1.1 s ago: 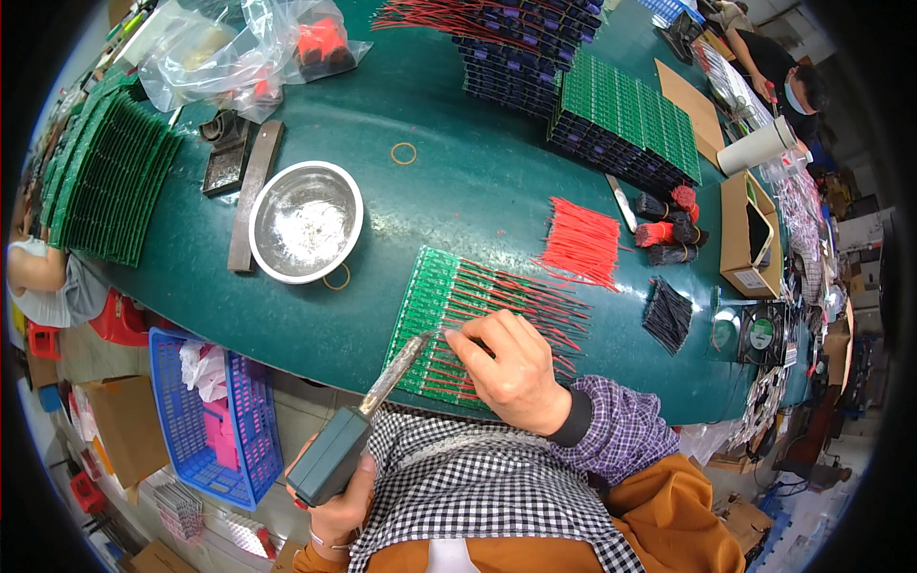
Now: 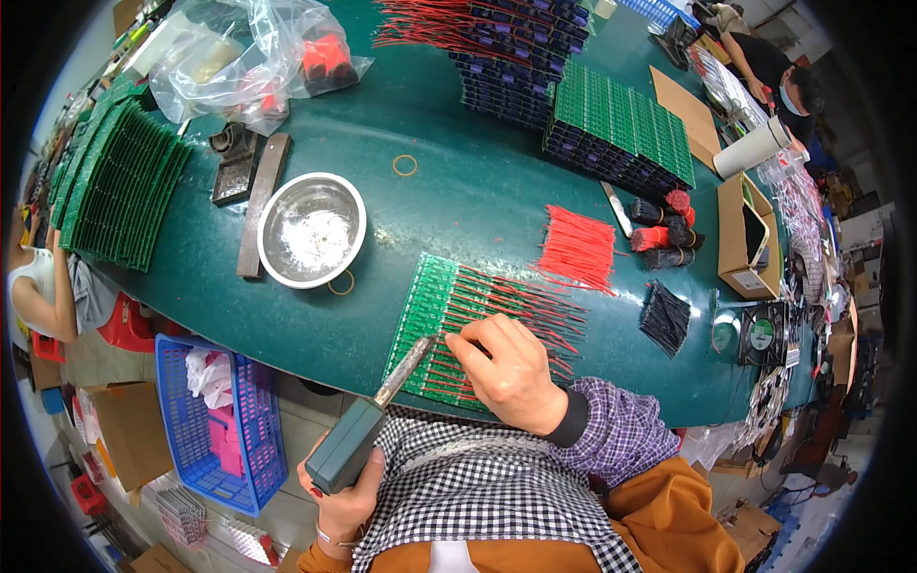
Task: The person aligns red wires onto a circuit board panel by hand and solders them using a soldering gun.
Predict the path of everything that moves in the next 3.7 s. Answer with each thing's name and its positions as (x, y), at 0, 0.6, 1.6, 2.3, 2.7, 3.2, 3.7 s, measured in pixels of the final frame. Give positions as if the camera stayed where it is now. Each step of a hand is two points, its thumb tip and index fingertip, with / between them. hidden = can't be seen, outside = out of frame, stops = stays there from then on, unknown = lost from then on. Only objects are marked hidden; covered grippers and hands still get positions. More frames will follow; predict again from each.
soldering gun: (358, 428) (352, 427) (362, 427) (313, 406) (241, 313) (280, 398) (201, 420)
left hand: (378, 457)/(362, 444) (374, 457)/(365, 450) (384, 454)/(367, 444) (341, 438)/(313, 417) (273, 347)/(250, 326) (313, 425)/(280, 399) (254, 412)/(230, 391)
right hand: (467, 356)/(451, 338) (465, 358)/(454, 339) (468, 355)/(452, 339) (467, 357)/(452, 342) (466, 350)/(451, 333) (493, 406)/(515, 332) (567, 402)/(568, 375)

